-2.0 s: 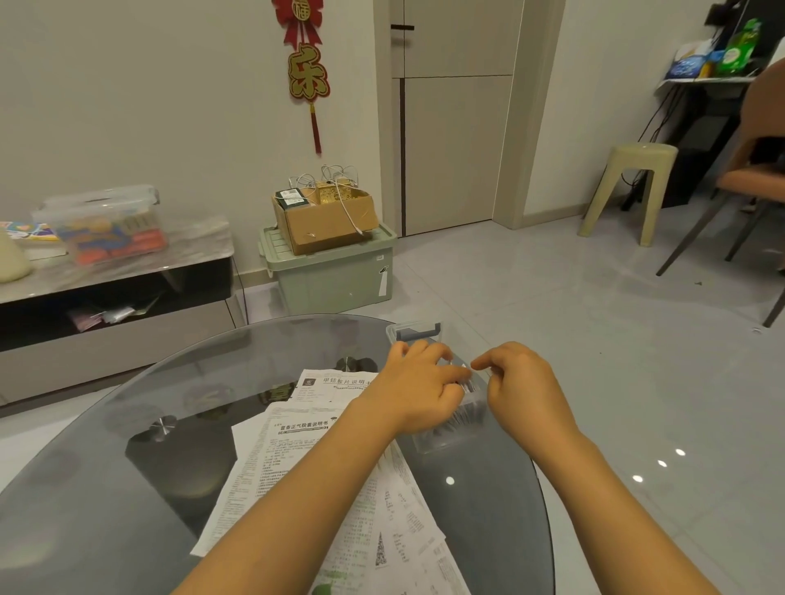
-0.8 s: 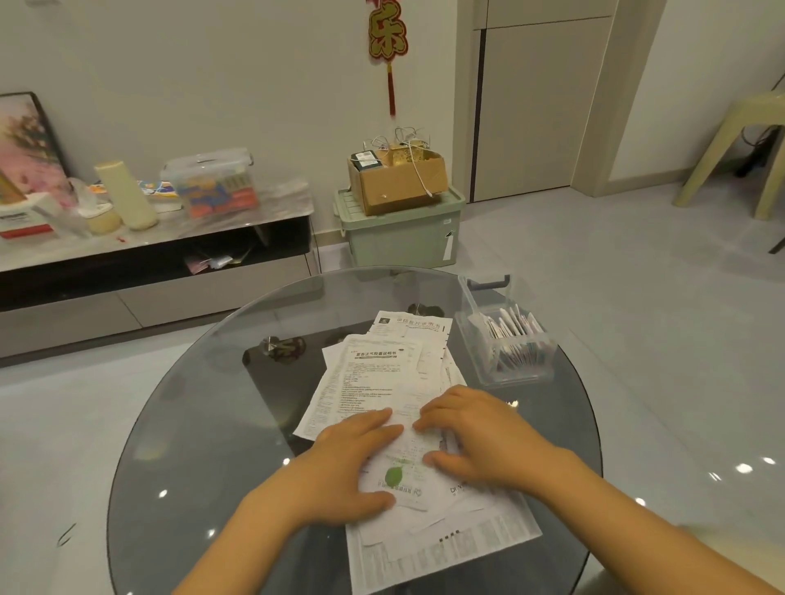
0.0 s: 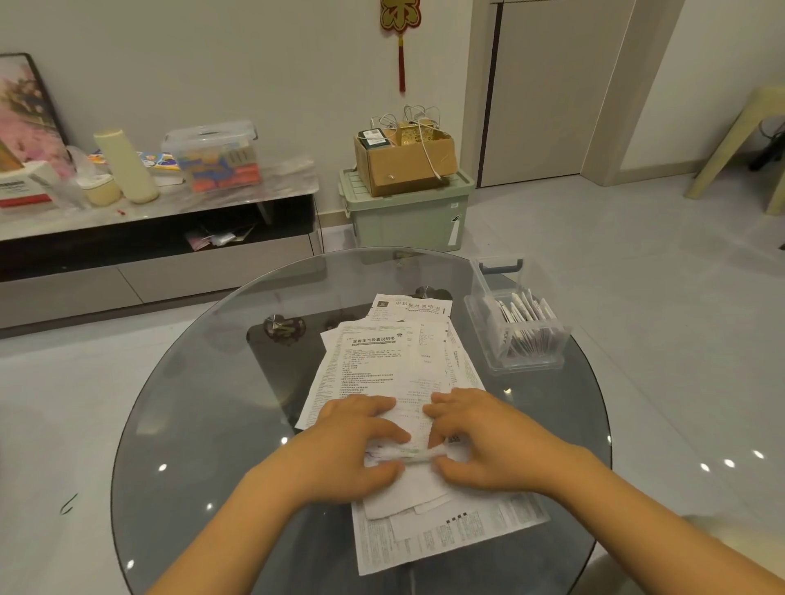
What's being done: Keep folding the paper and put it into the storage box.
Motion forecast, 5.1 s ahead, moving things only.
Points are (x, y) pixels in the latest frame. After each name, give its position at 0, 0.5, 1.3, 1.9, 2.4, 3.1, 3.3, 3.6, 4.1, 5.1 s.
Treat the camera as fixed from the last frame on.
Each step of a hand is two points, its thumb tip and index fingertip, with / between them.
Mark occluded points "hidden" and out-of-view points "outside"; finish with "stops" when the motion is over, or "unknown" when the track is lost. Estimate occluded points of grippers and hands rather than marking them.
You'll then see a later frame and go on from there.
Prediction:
small white leaflet with green leaf logo: (412, 451) (417, 399) (420, 418) (423, 384) (420, 397) (441, 351) (473, 323) (526, 286) (555, 283) hidden
left hand: (404, 461)/(418, 425) (415, 416)/(402, 375) (422, 431)/(422, 402) (425, 388)/(420, 355) (419, 399)/(420, 380) (432, 329)/(435, 334) (450, 296)/(461, 302) (509, 269)/(519, 268) (554, 303)/(558, 314) (548, 304)/(551, 322)
right hand: (427, 459)/(422, 444) (429, 393)/(440, 387) (427, 425)/(418, 393) (426, 385)/(422, 359) (427, 393)/(417, 372) (452, 351)/(451, 356) (489, 321)/(484, 322) (550, 299)/(544, 300) (579, 289)/(573, 287) (570, 291)/(565, 300)

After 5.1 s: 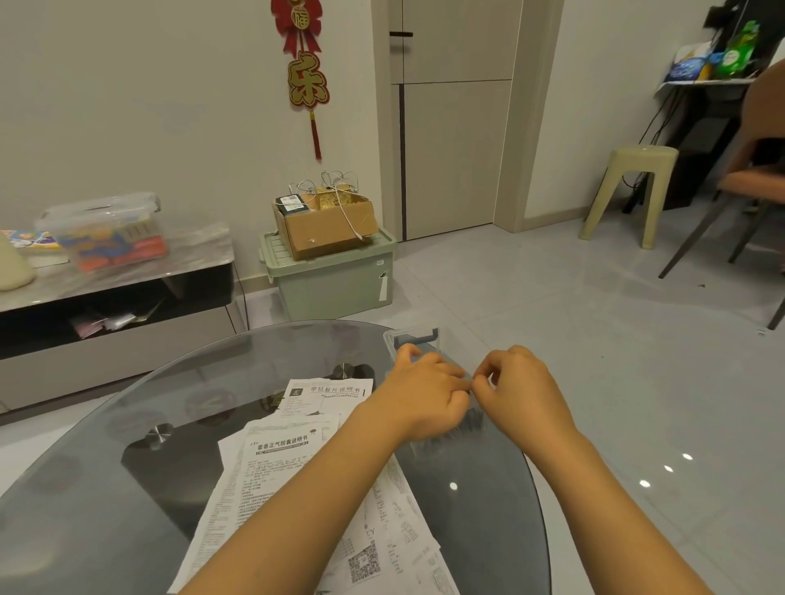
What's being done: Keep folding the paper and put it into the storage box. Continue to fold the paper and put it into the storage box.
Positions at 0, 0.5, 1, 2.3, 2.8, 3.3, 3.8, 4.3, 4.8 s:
white leaflet with bold Chinese heading: (272, 476) (272, 476) (272, 476) (306, 522) (316, 529) (317, 547) (316, 550) (321, 543) (309, 503)
left hand: (461, 384)/(470, 397) (412, 393)/(435, 365) (304, 580)/(309, 478) (295, 556)/(276, 489) (303, 566)/(297, 464) (321, 575)/(317, 512) (322, 572)/(320, 509) (302, 545)/(317, 530) (313, 510)/(297, 479)
right hand: (482, 365)/(479, 373) (457, 385)/(447, 372) (364, 499)/(348, 472) (302, 518)/(313, 452) (328, 577)/(303, 460) (327, 562)/(310, 522) (319, 557)/(313, 525) (306, 559)/(313, 522) (313, 503)/(320, 475)

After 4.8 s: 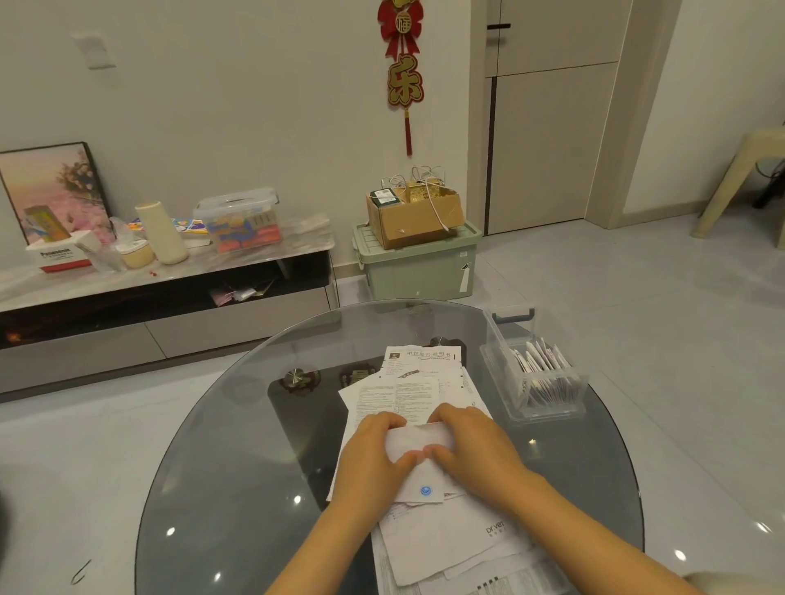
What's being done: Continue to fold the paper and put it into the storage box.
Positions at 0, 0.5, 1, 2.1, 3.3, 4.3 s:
white leaflet with bold Chinese heading: (416, 440) (412, 447) (434, 472) (420, 438) (555, 318) (560, 350)
left hand: (423, 444)/(408, 418) (403, 452)/(386, 416) (419, 464)/(426, 452) (405, 434)/(406, 410) (533, 316)/(542, 306) (543, 352)/(566, 356)
right hand: (423, 437)/(426, 419) (437, 438)/(419, 407) (449, 482)/(428, 448) (419, 441)/(410, 399) (564, 331)/(558, 336) (572, 343)/(571, 351)

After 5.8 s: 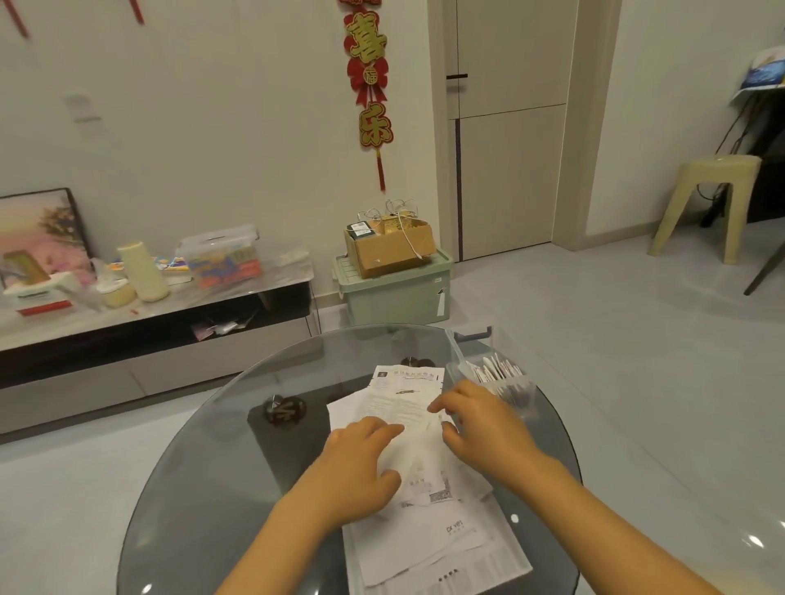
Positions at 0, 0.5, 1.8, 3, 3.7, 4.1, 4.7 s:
printed leaflet with blue round logo: (394, 420) (382, 448) (376, 470) (398, 464) (410, 475) (409, 489) (396, 469)
left hand: (395, 461)/(407, 415) (380, 506)/(382, 457) (365, 499)/(346, 428) (375, 472)/(370, 450) (397, 468)/(398, 456) (436, 512)/(417, 478) (394, 474)/(379, 441)
right hand: (441, 412)/(424, 396) (398, 501)/(385, 460) (387, 483)/(396, 392) (420, 464)/(423, 458) (422, 473)/(409, 441) (427, 474)/(415, 469) (399, 469)/(400, 432)

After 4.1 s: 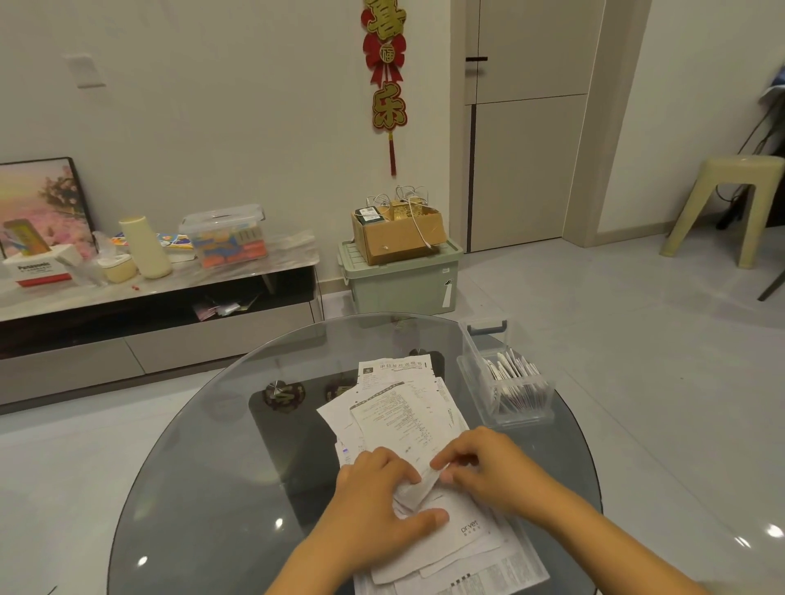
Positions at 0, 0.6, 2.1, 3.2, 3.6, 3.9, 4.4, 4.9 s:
printed leaflet with blue round logo: (418, 487) (403, 465) (516, 332) (528, 356) (530, 361) hidden hidden hidden
left hand: (448, 515)/(427, 476) (402, 469)/(386, 434) (499, 333)/(511, 335) (521, 362)/(532, 373) (523, 363)/(542, 366) (518, 355)/(539, 348) (438, 401)/(455, 376) (428, 507)/(413, 442)
right hand: (437, 473)/(425, 467) (407, 465)/(408, 426) (533, 334)/(526, 323) (543, 350)/(536, 353) (545, 350)/(537, 354) (544, 349)/(535, 346) (469, 392)/(459, 374) (437, 487)/(422, 455)

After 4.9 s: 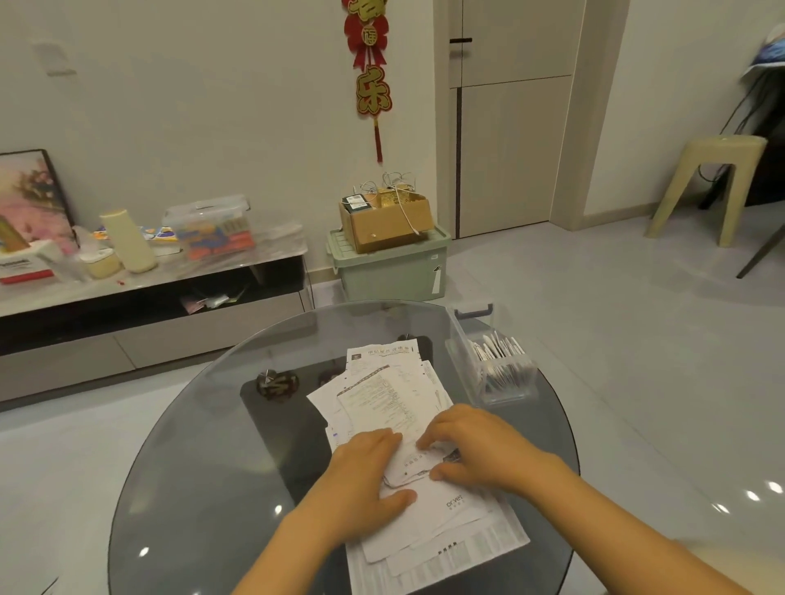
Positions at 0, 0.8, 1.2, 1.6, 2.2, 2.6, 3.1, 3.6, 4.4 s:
white leaflet with dark header stripe: (386, 420) (397, 446) (392, 432) (397, 441) (394, 445) (388, 442) (397, 456) (391, 457) (380, 443)
left hand: (416, 484)/(402, 423) (367, 431)/(357, 460) (389, 442)/(354, 386) (383, 460)/(377, 405) (370, 434)/(372, 451) (381, 449)/(367, 407) (362, 446)/(380, 441) (398, 469)/(394, 460) (367, 436)/(370, 416)
right hand: (424, 464)/(410, 435) (412, 445)/(413, 440) (391, 433)/(406, 403) (407, 453)/(402, 380) (406, 434)/(404, 434) (393, 444)/(387, 398) (408, 462)/(391, 426) (397, 444)/(386, 443) (379, 438)/(374, 417)

